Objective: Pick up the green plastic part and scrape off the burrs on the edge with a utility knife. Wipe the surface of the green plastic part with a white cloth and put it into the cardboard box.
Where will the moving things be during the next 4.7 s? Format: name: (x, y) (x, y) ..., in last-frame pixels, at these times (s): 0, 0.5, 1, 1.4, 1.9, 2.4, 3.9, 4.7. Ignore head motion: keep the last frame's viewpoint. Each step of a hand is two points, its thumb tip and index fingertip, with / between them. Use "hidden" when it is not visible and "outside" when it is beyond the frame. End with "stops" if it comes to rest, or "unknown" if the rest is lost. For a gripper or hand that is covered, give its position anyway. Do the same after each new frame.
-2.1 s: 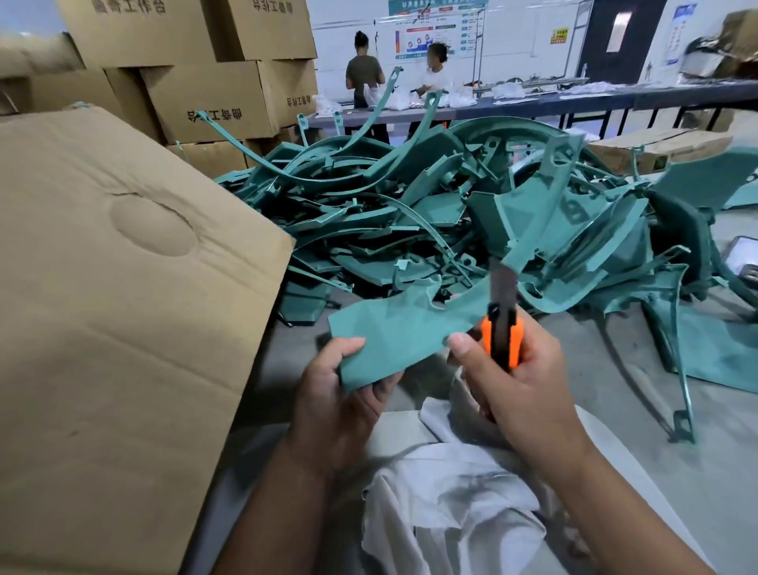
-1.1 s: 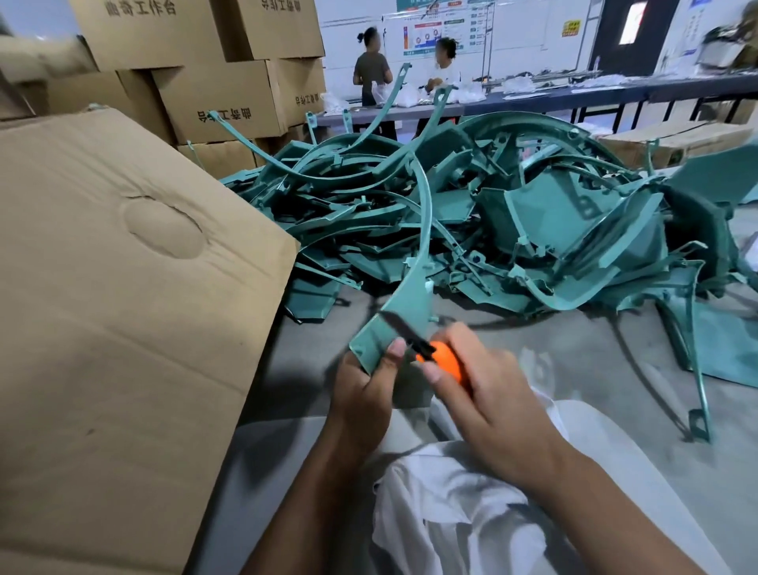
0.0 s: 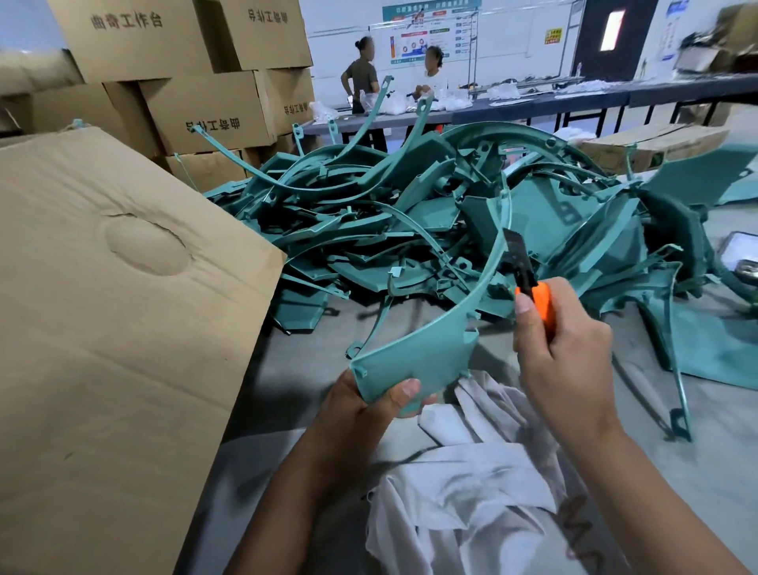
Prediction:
green plastic part with long curved arm: (432, 346) (408, 347) (373, 304) (403, 336) (382, 303) (397, 275) (356, 335) (382, 309)
orange utility knife: (533, 302) (486, 331) (470, 346) (512, 326) (470, 367) (468, 369) (537, 403) (537, 403)
white cloth: (468, 486) (468, 486) (468, 486) (468, 486) (468, 486) (468, 486) (444, 512) (433, 377)
left hand: (415, 382)/(421, 360) (393, 376)/(399, 358) (377, 338)/(395, 338) (369, 348)/(362, 315) (392, 320)/(387, 306) (365, 280)/(367, 269) (356, 343)/(361, 348) (374, 333)/(375, 315)
right hand: (523, 296)/(530, 327) (470, 322)/(483, 349) (429, 348)/(458, 361) (471, 326)/(476, 328) (453, 356)/(467, 380) (442, 362)/(477, 393) (456, 482)/(474, 452) (422, 394)/(418, 367)

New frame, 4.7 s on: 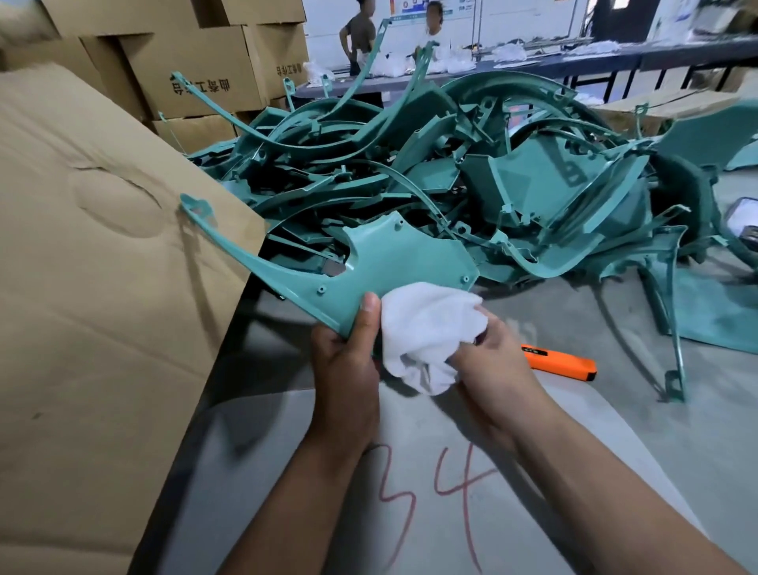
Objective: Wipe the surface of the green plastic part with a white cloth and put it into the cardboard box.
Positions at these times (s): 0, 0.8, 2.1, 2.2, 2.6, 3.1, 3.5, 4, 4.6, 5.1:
green plastic part with long curved arm: (377, 267) (389, 264) (409, 278) (411, 279) (375, 269) (392, 275) (365, 285) (369, 292) (359, 300) (381, 265)
white cloth: (429, 332) (444, 335) (478, 333) (480, 333) (426, 350) (471, 323) (495, 297) (442, 339) (432, 347) (451, 326)
left hand: (369, 292)/(370, 273) (389, 286)/(402, 267) unknown
right hand: (417, 356)/(414, 329) (432, 325)/(437, 354) unknown

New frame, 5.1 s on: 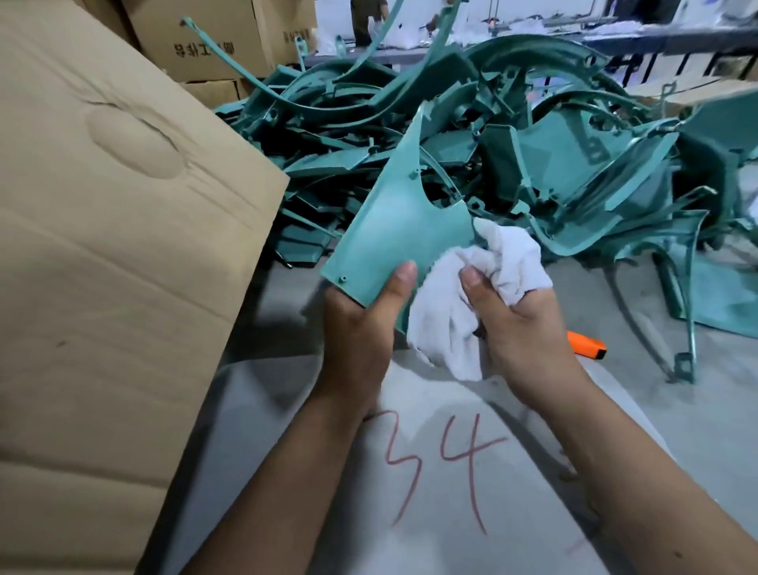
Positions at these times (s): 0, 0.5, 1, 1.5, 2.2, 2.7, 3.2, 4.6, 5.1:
green plastic part with long curved arm: (397, 231) (410, 251) (395, 243) (377, 239) (392, 253) (415, 281) (409, 283) (331, 274) (313, 247)
white cloth: (468, 294) (525, 250) (461, 279) (449, 289) (447, 284) (465, 305) (476, 301) (527, 255) (519, 285)
left hand: (410, 268)/(400, 245) (423, 283)/(404, 261) (416, 275)/(407, 266) (376, 266)/(370, 251) (366, 247)/(370, 270) (363, 250)/(379, 284) (370, 250)/(373, 295) (290, 254)/(318, 277) (295, 268)/(304, 273)
right hand: (466, 271)/(466, 240) (485, 256)/(479, 227) (436, 288)/(449, 269) (430, 291)/(439, 321) (439, 282)/(441, 323) (440, 287)/(430, 324) (444, 288)/(468, 339) (518, 240)/(514, 263) (518, 258)/(507, 267)

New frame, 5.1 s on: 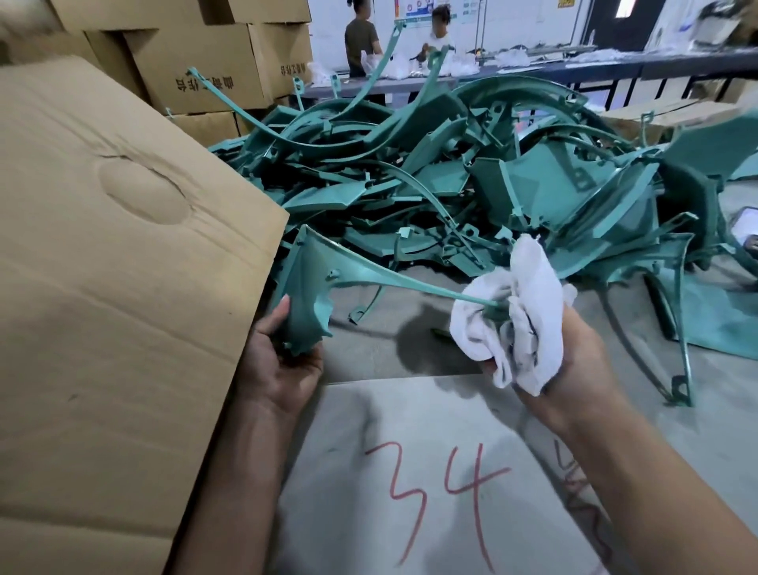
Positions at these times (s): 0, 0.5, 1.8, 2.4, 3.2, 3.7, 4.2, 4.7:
green plastic part with long curved arm: (314, 279) (400, 359) (356, 332) (422, 372) (345, 329) (289, 299) (445, 439) (442, 441)
white cloth: (515, 314) (483, 332) (432, 348) (497, 314) (429, 350) (494, 402) (461, 319) (448, 349)
left hand: (296, 300)/(306, 305) (366, 339)/(388, 340) (332, 325)/(320, 313) (390, 349)/(404, 338) (315, 327)/(318, 322) (262, 318)/(266, 301) (425, 384)/(429, 377) (422, 376)/(433, 361)
right hand: (513, 288)/(503, 297) (483, 291)/(461, 313) (426, 329)/(423, 339) (504, 294)/(486, 318) (428, 341)/(425, 371) (471, 406)/(474, 407) (470, 299)/(450, 326) (438, 349)/(492, 366)

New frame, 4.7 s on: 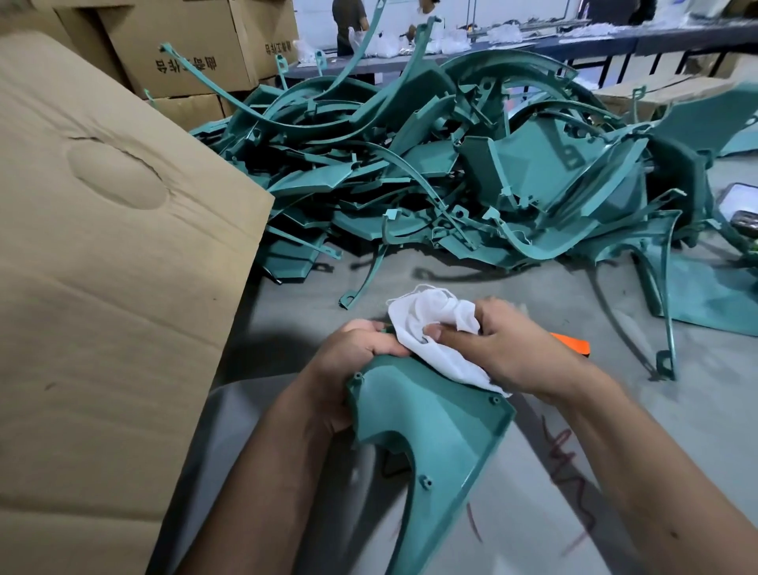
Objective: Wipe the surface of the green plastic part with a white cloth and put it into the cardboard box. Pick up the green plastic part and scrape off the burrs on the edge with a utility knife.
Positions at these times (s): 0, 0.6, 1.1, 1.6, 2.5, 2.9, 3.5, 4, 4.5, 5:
green plastic part with long curved arm: (432, 421) (432, 432) (399, 374) (351, 288) outside outside hidden hidden hidden hidden
white cloth: (436, 330) (436, 331) (491, 281) (437, 366) (454, 396) stops
green plastic part with long curved arm: hidden hidden hidden hidden hidden hidden hidden hidden (555, 271) (395, 301)
left hand: (412, 358)/(423, 343) (418, 360)/(436, 355) (374, 322)/(391, 323) (313, 298)/(327, 295) outside unknown
right hand: (427, 331)/(480, 346) (425, 320)/(430, 345) (485, 263)/(473, 271) (432, 355)/(425, 324) outside outside (229, 73)/(216, 107) (466, 176)/(473, 182) (436, 242)/(419, 242) (508, 225)/(479, 245)

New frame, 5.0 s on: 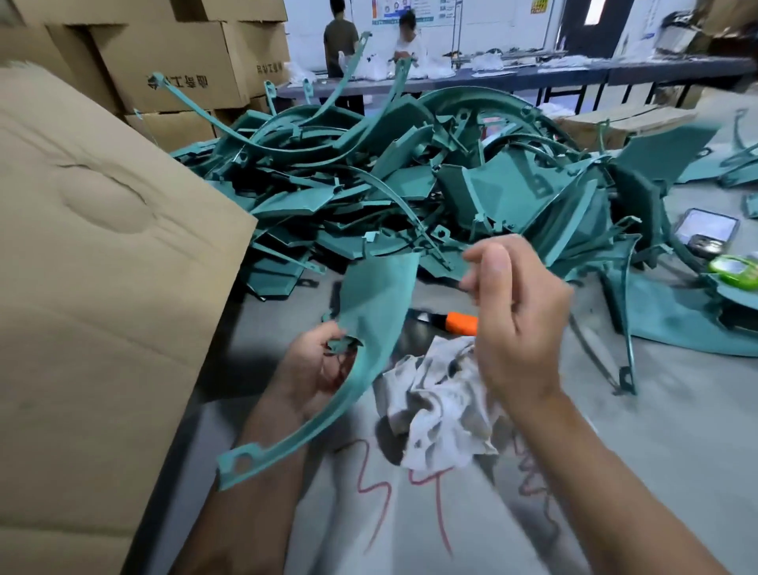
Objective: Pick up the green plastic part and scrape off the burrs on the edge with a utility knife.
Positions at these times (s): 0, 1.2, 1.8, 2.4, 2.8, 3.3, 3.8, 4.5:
orange utility knife: (462, 324) (517, 301) (515, 308) (435, 338) (443, 322) (440, 326) (454, 313) (499, 302)
green plastic part with long curved arm: (373, 320) (424, 279) (392, 290) (361, 321) (352, 318) (350, 319) (351, 325) (338, 325)
left hand: (359, 332)/(377, 330) (318, 278)/(346, 290) (368, 323)/(369, 301) (338, 328)/(321, 333) (315, 317)/(313, 320) (314, 311)/(311, 328) (310, 313)/(316, 311) (296, 308)/(300, 316)
right hand: (470, 253)/(447, 270) (462, 283)/(483, 318) (524, 263)/(502, 292) (425, 315)/(436, 350) (430, 317)/(446, 346) (432, 319)/(440, 351) (445, 309)/(454, 335) (491, 296)/(498, 324)

